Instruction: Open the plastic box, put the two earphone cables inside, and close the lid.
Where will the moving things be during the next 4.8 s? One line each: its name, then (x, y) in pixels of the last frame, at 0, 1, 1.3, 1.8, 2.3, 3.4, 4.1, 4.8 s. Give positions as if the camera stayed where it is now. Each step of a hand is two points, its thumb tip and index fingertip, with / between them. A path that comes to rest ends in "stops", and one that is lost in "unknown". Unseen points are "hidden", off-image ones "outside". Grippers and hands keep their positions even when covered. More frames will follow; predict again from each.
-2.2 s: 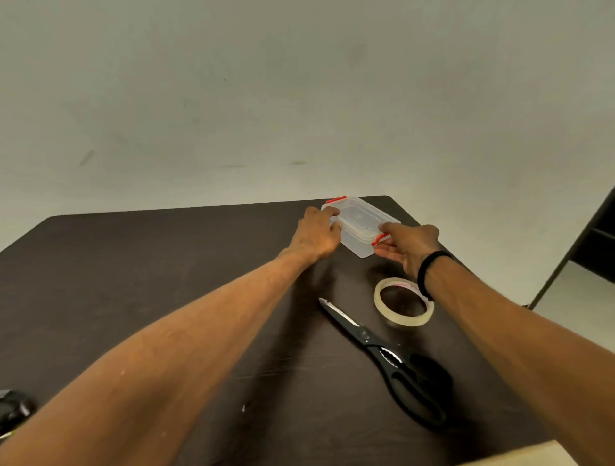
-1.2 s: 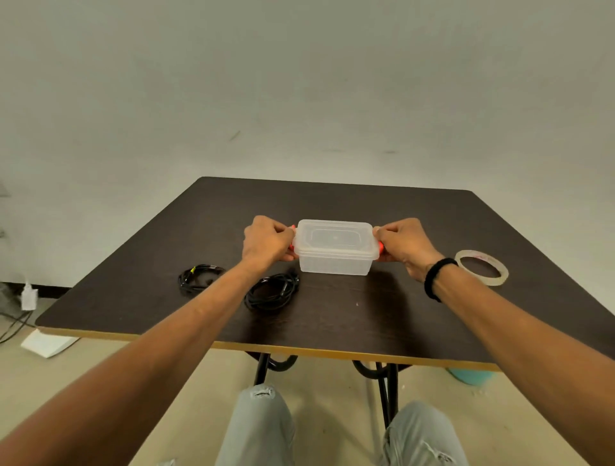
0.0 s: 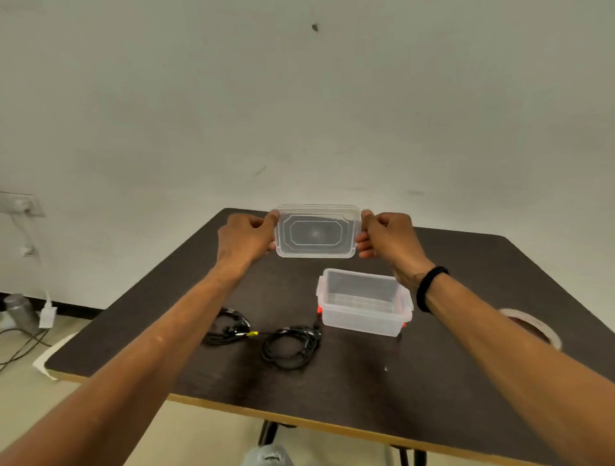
clear plastic lid: (317, 232) (254, 275) stops
coiled black earphone cable: (228, 329) (228, 329) (222, 329) (223, 327) (255, 288) hidden hidden hidden
coiled black earphone cable: (291, 347) (291, 347) (291, 346) (304, 329) (348, 280) (369, 296) (362, 298) (359, 304)
left hand: (276, 209)/(277, 234) (223, 298)/(213, 302) (224, 317)/(212, 312) (215, 308)/(214, 306) (252, 270)/(253, 267) (338, 271)/(330, 278) (337, 290)/(320, 281) (321, 292)/(330, 287)
right hand: (368, 212)/(361, 232) (274, 294)/(278, 285) (291, 330)/(285, 313) (300, 311)/(291, 309) (344, 263)/(337, 260) (373, 279)/(362, 280) (366, 283)/(358, 289) (356, 284)/(335, 288)

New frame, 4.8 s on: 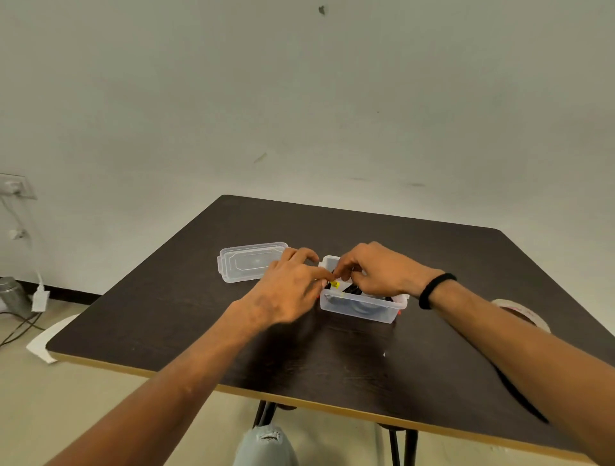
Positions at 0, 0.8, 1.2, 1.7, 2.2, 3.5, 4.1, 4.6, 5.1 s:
clear plastic box with red latches: (361, 299) (361, 299) (361, 299) (361, 299) (361, 299) (363, 302) (363, 300) (373, 246) (362, 214)
clear plastic lid: (252, 261) (252, 261) (254, 260) (292, 229) (392, 224) (362, 280) (362, 280) (373, 230) (362, 203)
left hand: (323, 281)/(332, 276) (239, 225)/(242, 251) (213, 247)/(207, 265) (251, 219)/(255, 238) (338, 198)/(344, 228) (326, 277)/(322, 276) (330, 270)/(322, 271) (342, 220)/(343, 227) (340, 200)/(337, 201)
right hand: (357, 273)/(337, 277) (313, 235)/(303, 239) (298, 250)/(298, 252) (336, 219)/(336, 221) (442, 205)/(439, 235) (402, 285)/(403, 293) (402, 284)/(408, 298) (410, 234)/(408, 254) (387, 201)/(390, 212)

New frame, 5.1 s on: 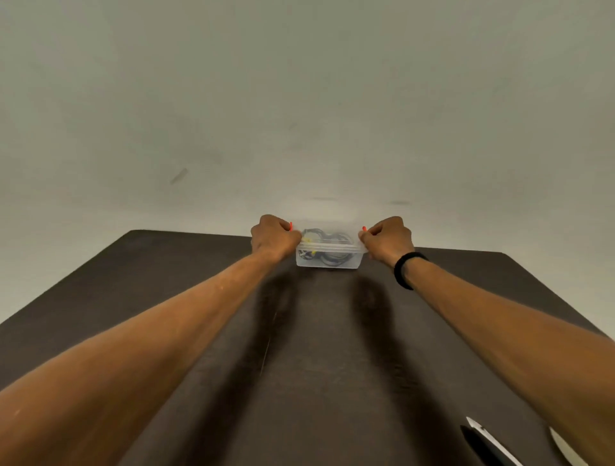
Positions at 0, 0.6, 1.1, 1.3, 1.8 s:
black scissors: (492, 446) (492, 446) (481, 430) (491, 429) (609, 414)
left hand: (296, 234)/(293, 235) (397, 355)/(411, 334) (478, 461)/(487, 431) (477, 441)/(493, 417) outside/(571, 374)
right hand: (363, 231)/(368, 245) (426, 314)/(432, 320) outside outside outside

